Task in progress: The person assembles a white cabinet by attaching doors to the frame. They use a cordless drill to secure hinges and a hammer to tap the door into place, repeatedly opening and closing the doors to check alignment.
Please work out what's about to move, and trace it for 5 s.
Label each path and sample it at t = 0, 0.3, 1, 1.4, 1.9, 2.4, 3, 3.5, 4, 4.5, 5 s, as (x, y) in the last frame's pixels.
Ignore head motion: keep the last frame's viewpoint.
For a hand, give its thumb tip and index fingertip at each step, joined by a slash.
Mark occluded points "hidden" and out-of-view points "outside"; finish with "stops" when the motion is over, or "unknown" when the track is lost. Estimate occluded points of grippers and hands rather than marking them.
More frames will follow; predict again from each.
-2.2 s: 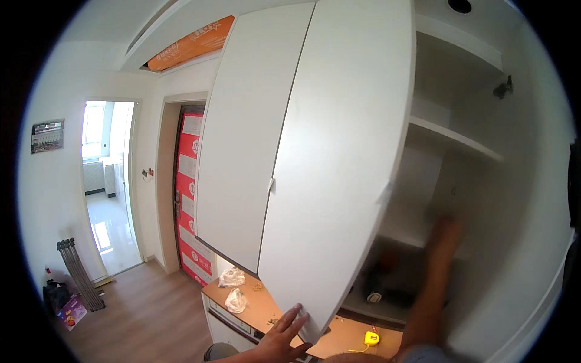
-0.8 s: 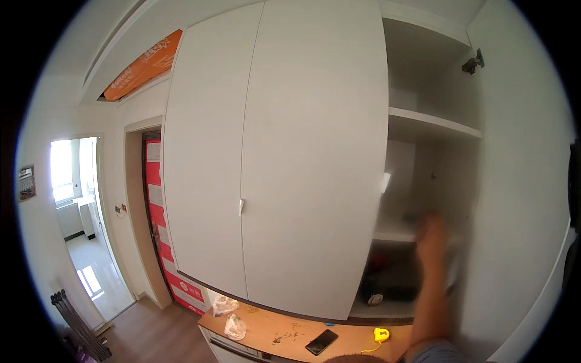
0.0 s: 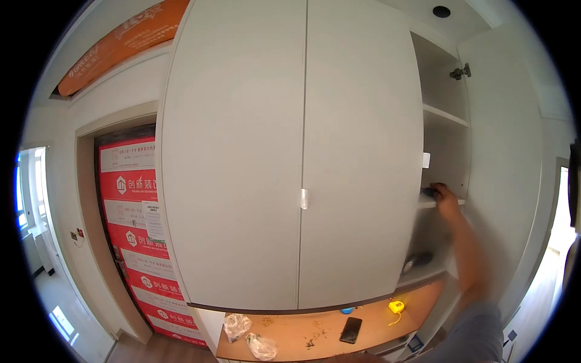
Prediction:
teal-handled screwdriver: (429, 191) (431, 193) (443, 179) hidden hidden hidden hidden hidden hidden (430, 185) (429, 189)
right hand: (438, 195)/(434, 186) (440, 193)/(436, 181) (447, 176)/(442, 169) (454, 177)/(452, 170) (454, 171)/(452, 163) (449, 179)/(448, 173) (446, 181)/(444, 177) (449, 176)/(446, 170) (445, 178)/(444, 170) (440, 178)/(439, 170) (459, 240)/(466, 223)

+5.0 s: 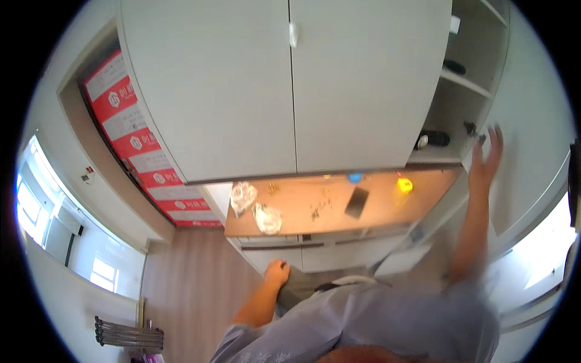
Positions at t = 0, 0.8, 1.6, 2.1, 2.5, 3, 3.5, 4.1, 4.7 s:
white cabinet door with flat label: (527, 113) (514, 99) (497, 82) (483, 80) (477, 83) (472, 63) (468, 119) stops
left hand: (288, 265)/(284, 262) (286, 265)/(285, 262) (287, 262)/(286, 260) (285, 265)/(284, 262) (286, 264)/(285, 262) (284, 273)/(281, 271) (302, 264)/(296, 263) (308, 265)/(300, 266) (313, 277)/(305, 278)
right hand: (482, 140)/(493, 125) (512, 145)/(534, 128) (427, 67)/(442, 36) (459, 85)/(477, 64) (435, 76)/(450, 56) (414, 128)/(418, 103) (413, 143)/(412, 124) (450, 93)/(455, 71) (462, 152)/(470, 141)

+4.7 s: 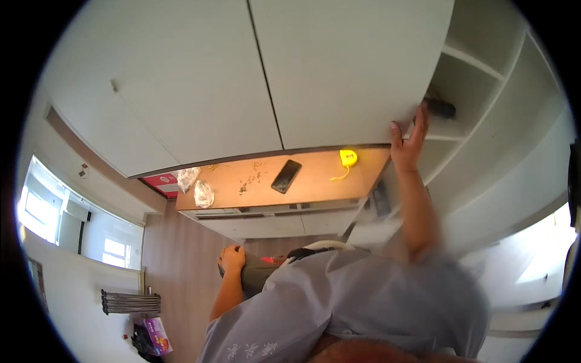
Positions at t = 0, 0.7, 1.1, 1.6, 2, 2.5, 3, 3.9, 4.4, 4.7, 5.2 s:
white cabinet door with tape pull tab: (186, 77) (186, 77) (186, 77) (186, 77) (186, 77) (186, 77) (186, 77) outside hidden hidden hidden
left hand: (241, 250)/(238, 249) (239, 248)/(237, 249) (241, 248)/(238, 247) (245, 247)/(242, 246) (245, 247)/(242, 247) (240, 228)/(238, 225) (202, 66)/(189, 40) outside outside unknown
right hand: (396, 123)/(412, 108) (392, 149)/(396, 142) (392, 153)/(399, 142) (397, 142)/(404, 143) (394, 145)/(404, 145) (384, 145)/(392, 142) (384, 142)/(396, 140) (378, 141)/(389, 141) (385, 145)/(395, 143) (381, 145)/(389, 143) (386, 147)/(394, 145)

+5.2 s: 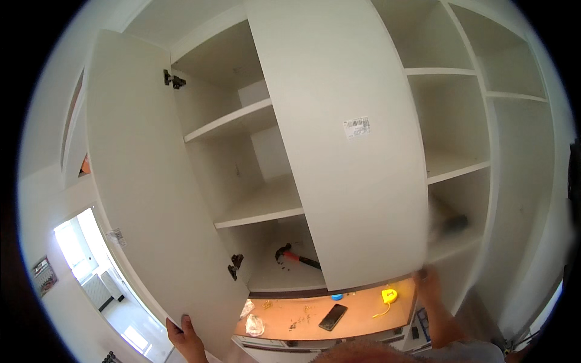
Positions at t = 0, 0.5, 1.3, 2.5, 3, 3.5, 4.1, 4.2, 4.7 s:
white cabinet door with tape pull tab: (154, 186) (152, 198) (263, 262) stops
white cabinet door with flat label: (354, 136) (354, 136) (359, 135) (481, 217) (477, 214) (484, 220) (496, 241) (498, 241) (536, 237)
teal-handled screwdriver: hidden hidden hidden (351, 179) (354, 177) (353, 240) (363, 240) (363, 240) (361, 247)
left hand: (185, 316)/(175, 308) (184, 327)/(162, 324) (340, 278)/(333, 266) (347, 261)/(344, 249) (362, 181)/(354, 170) (342, 250)/(337, 237) (357, 249)/(354, 239) (357, 249)/(354, 240) (357, 258)/(353, 247)
right hand: (417, 275)/(423, 271) (419, 276)/(425, 271) (414, 276)/(425, 264) (484, 307)/(498, 292) (482, 309)/(493, 299) (489, 316)/(505, 299) (507, 318)/(525, 297) (512, 317)/(529, 296) unknown

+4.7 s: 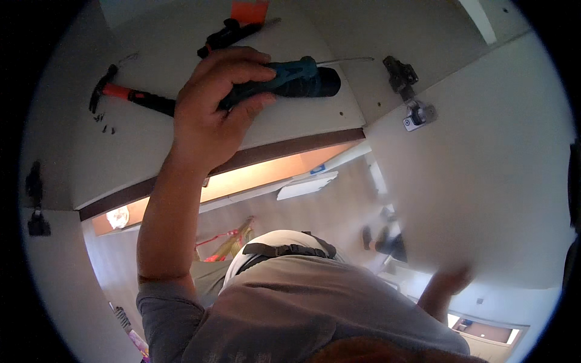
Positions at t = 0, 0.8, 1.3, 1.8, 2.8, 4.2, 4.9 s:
white cabinet door with flat label: (481, 177) (478, 170) (479, 168) (473, 168) (476, 165) outside hidden
teal-handled screwdriver: (286, 74) (304, 65) (307, 65) (297, 54) (282, 58) (176, 251) (184, 234)
left hand: (268, 98)/(268, 73) (285, 88)/(287, 63) (286, 91)/(298, 71) (281, 68)/(278, 45) (258, 82)/(258, 45) (185, 268)/(170, 261) (198, 250)/(182, 241)
right hand: (458, 269)/(468, 252) (460, 274)/(466, 250) (455, 270)/(462, 250) (452, 271)/(464, 252) (440, 265)/(457, 245) (263, 140)/(247, 109) unknown

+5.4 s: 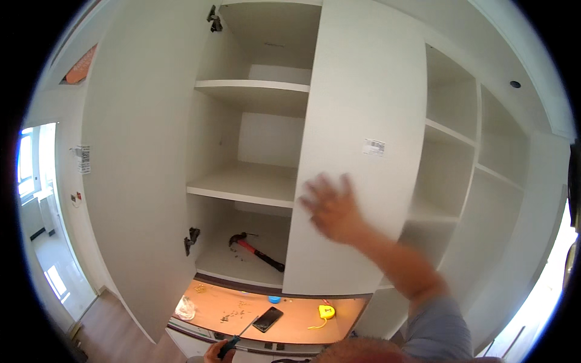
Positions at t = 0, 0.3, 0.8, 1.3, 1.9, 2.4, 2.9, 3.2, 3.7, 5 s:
white cabinet door with flat label: (359, 150) (363, 154) (455, 213) (454, 260) (453, 267) stops
teal-handled screwdriver: (232, 342) (241, 340) (273, 316) (310, 279) (325, 262) (330, 260) (330, 259) (331, 259) (333, 253) (313, 286)
left hand: (235, 353)/(230, 342) (239, 350)/(233, 340) (266, 327)/(263, 315) (302, 290)/(301, 275) (321, 272)/(318, 261) (324, 268)/(324, 257) (324, 265)/(325, 255) (325, 266)/(326, 256) (327, 257)/(328, 248) (304, 294)/(307, 279)
right hand: (315, 221)/(308, 199) (288, 247)/(290, 231) (417, 327)/(446, 296) outside/(406, 352) unknown

